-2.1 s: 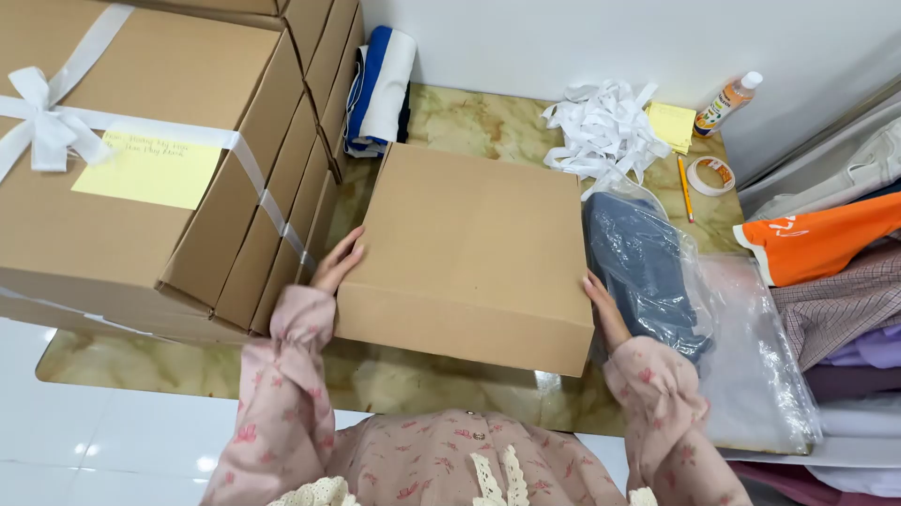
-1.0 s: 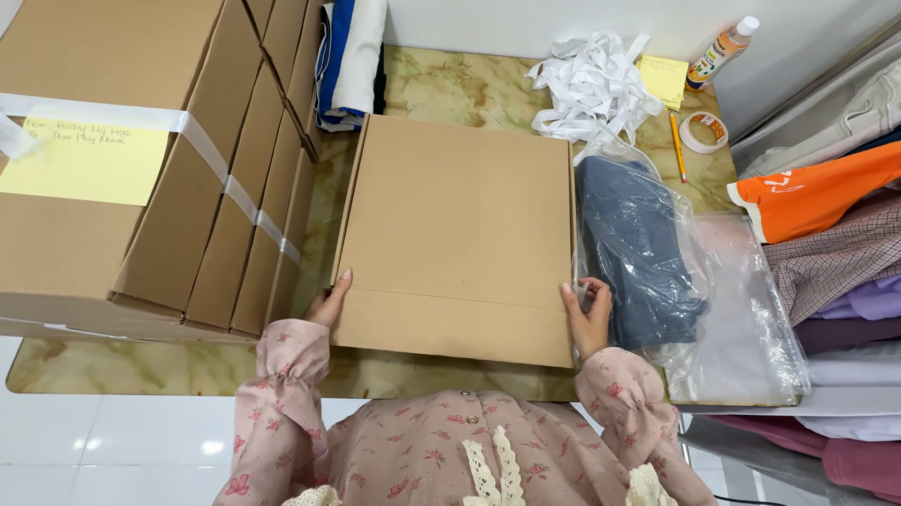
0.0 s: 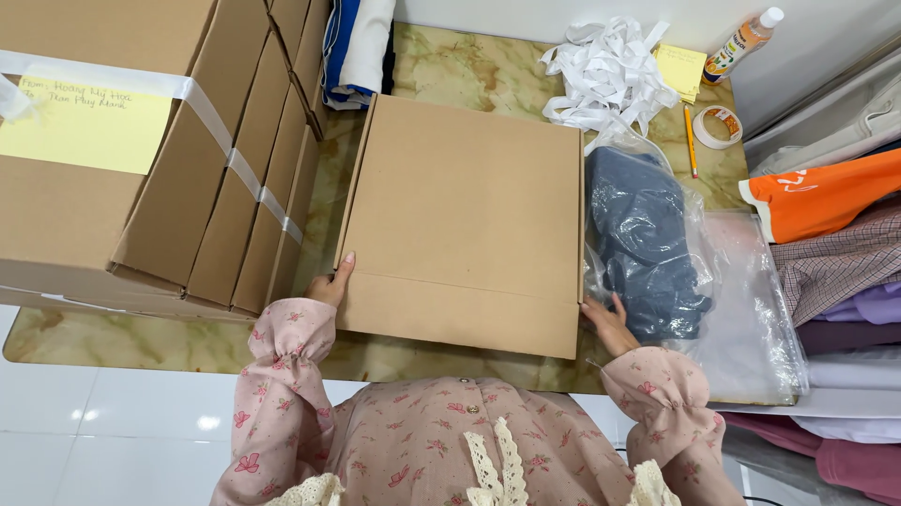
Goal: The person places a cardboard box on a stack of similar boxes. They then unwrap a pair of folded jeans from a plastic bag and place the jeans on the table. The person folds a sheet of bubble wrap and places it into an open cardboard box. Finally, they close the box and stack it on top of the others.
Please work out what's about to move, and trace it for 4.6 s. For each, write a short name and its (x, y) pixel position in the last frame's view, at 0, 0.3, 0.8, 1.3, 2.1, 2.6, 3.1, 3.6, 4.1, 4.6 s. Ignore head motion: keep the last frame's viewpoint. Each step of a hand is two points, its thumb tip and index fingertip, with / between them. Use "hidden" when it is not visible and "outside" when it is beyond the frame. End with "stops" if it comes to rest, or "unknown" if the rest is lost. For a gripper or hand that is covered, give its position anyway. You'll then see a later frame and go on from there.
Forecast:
brown cardboard box: (465, 222) (465, 221) (468, 202) (491, 137) outside outside outside outside outside outside
left hand: (354, 258)/(347, 291) (356, 257)/(342, 281) (367, 231)/(344, 249) (357, 211)/(352, 211) outside outside outside outside outside outside
right hand: (591, 316)/(578, 305) (552, 320)/(568, 288) (544, 313)/(569, 297) (606, 253)/(610, 253) outside outside outside outside outside outside

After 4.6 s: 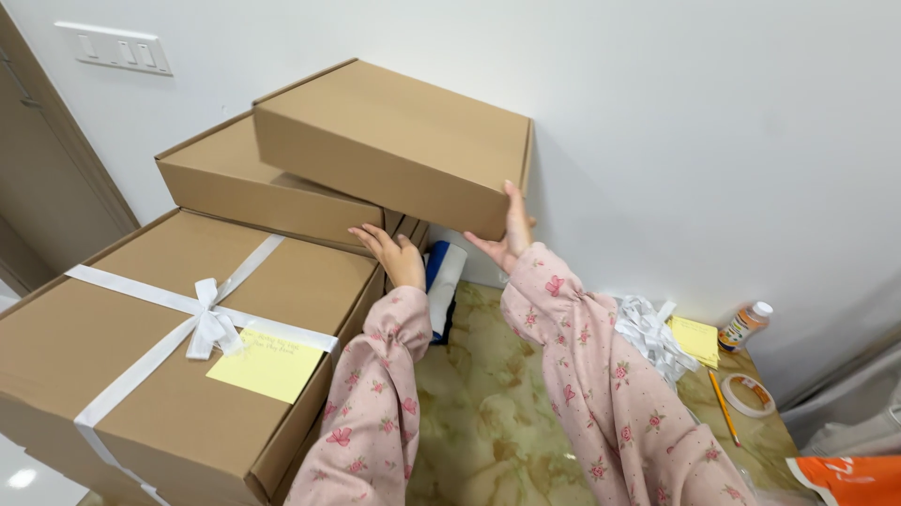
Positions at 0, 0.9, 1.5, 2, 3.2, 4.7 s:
brown cardboard box: (398, 145) (282, 117) (284, 123) (284, 123) hidden hidden
folded blue jeans: (686, 495) (686, 495) (686, 495) (686, 495) outside (492, 465)
clear plastic zip bag: (686, 493) (686, 493) (686, 493) (686, 493) outside (509, 473)
left hand: (400, 237)/(364, 222) (397, 221)/(316, 212) (424, 238)/(370, 221) (514, 363)/(514, 356) (641, 489)/(592, 488) (413, 392)/(407, 401)
right hand: (507, 180)/(519, 209) (388, 162)/(402, 163) (574, 260)/(561, 258) outside/(680, 490) (683, 501)/outside (611, 487)/(612, 494)

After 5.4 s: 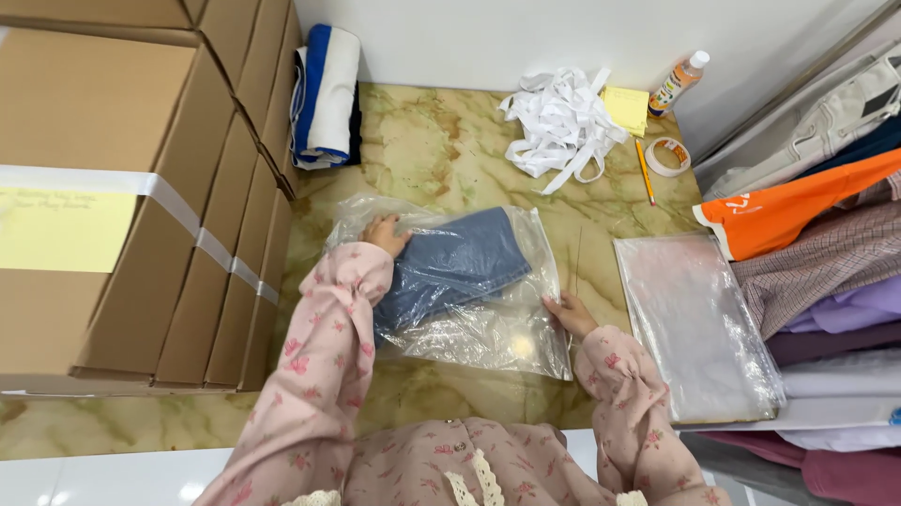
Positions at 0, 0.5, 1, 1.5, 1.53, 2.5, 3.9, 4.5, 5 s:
folded blue jeans: (443, 270) (433, 287) (425, 262) (423, 238) (422, 238) (423, 245) (360, 256) (410, 245) (410, 245)
clear plastic zip bag: (450, 288) (444, 304) (434, 272) (430, 248) (429, 248) (431, 265) (440, 258) (420, 254) (419, 253)
left hand: (411, 231)/(399, 218) (360, 224)/(357, 231) (339, 190)/(326, 182) (437, 261)/(432, 232) (437, 264)/(433, 235) (443, 238)/(435, 222) (445, 152)/(448, 160) (560, 281)/(520, 292) (537, 263)/(529, 279)
right hand: (541, 295)/(545, 296) (546, 269)/(553, 272) (542, 274)/(549, 273) (543, 287)/(546, 287) (544, 275)/(548, 276) (517, 196)/(517, 194) (556, 293)/(556, 298) (537, 302)/(538, 305) (550, 320)/(553, 321)

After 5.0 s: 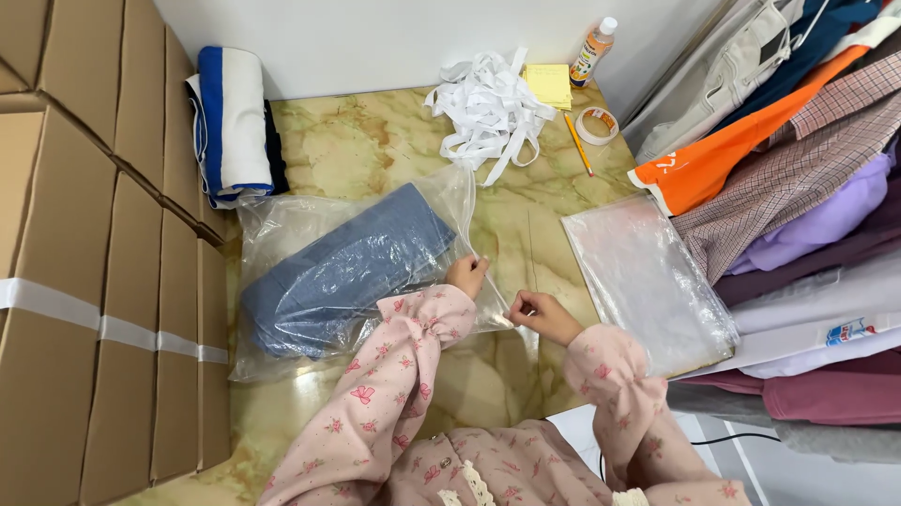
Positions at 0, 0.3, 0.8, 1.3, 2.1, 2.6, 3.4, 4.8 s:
folded blue jeans: (346, 271) (346, 271) (346, 271) (346, 271) (347, 265) (394, 265) (632, 215) (446, 215)
clear plastic zip bag: (363, 275) (364, 276) (368, 274) (369, 274) (358, 271) (374, 276) (388, 285) (382, 292)
left hand: (487, 259)/(482, 275) (489, 261)/(478, 278) (487, 278)/(486, 288) (467, 274)/(461, 279) (304, 283)/(286, 267) (293, 293)/(287, 283) (351, 322)/(312, 300) (425, 223)/(434, 229)
right hand: (508, 317)/(511, 317) (472, 286)/(479, 280) (483, 295)/(486, 297) (510, 286)/(509, 292) (413, 224)/(414, 241) (473, 227)/(467, 239) (712, 206)/(712, 214) (492, 108)/(465, 129)

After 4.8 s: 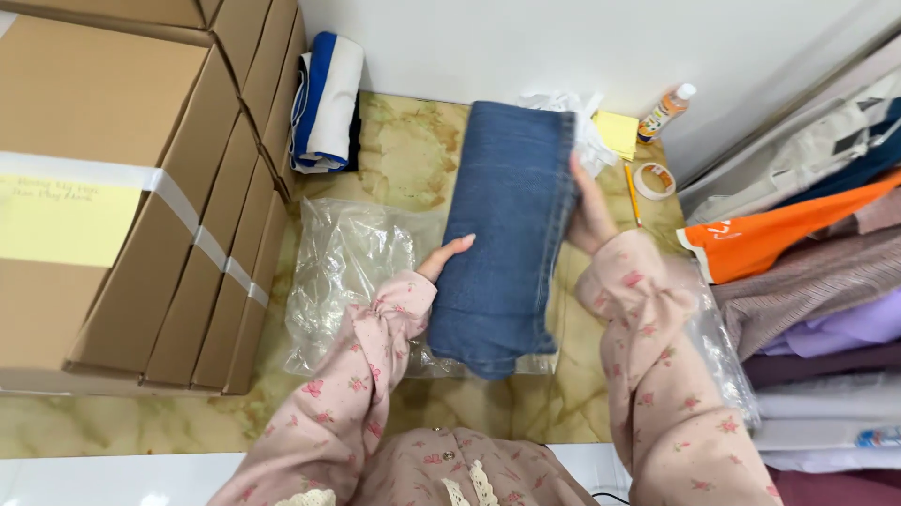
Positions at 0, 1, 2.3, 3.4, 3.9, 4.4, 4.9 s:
folded blue jeans: (504, 236) (474, 165) stops
clear plastic zip bag: (401, 285) (401, 285) (401, 285) (438, 345) (431, 341) (442, 336) (442, 336)
left hand: (483, 239)/(485, 247) (465, 150)/(447, 168) (425, 267)/(419, 246) (330, 246)/(325, 254) (330, 230)/(323, 235) (407, 276)/(400, 253) (383, 274)/(363, 251)
right hand: (572, 151)/(538, 164) (505, 198)/(514, 190) (426, 273)/(428, 253) (537, 286)/(549, 295) (544, 285)/(548, 292) (453, 285)/(458, 261) (488, 292)/(503, 273)

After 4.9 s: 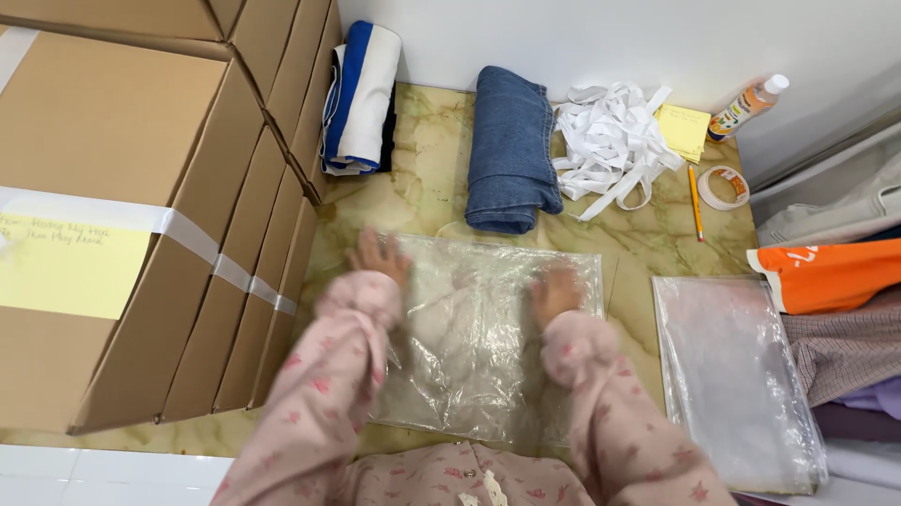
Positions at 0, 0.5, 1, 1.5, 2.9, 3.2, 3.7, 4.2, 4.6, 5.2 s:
clear plastic zip bag: (472, 337) (472, 337) (472, 337) (472, 337) (472, 337) (472, 337) (468, 328) (468, 342) (466, 331) (433, 349)
left hand: (416, 262)/(396, 237) (406, 293)/(392, 267) (386, 363)/(395, 294) (375, 361)/(356, 329) (355, 444)/(359, 387) (403, 383)/(384, 351) (417, 380)/(392, 348) (584, 396)/(574, 380) (563, 378)/(556, 377) (444, 372)/(437, 388)
right hand: (525, 285)/(541, 266) (563, 331)/(576, 304) (535, 343)/(529, 315) (556, 370)/(576, 343) (466, 386)/(471, 351) (551, 403)/(573, 370) (601, 403)/(611, 415) (575, 371)/(581, 384) (558, 364)/(564, 377) (588, 247)/(590, 255)

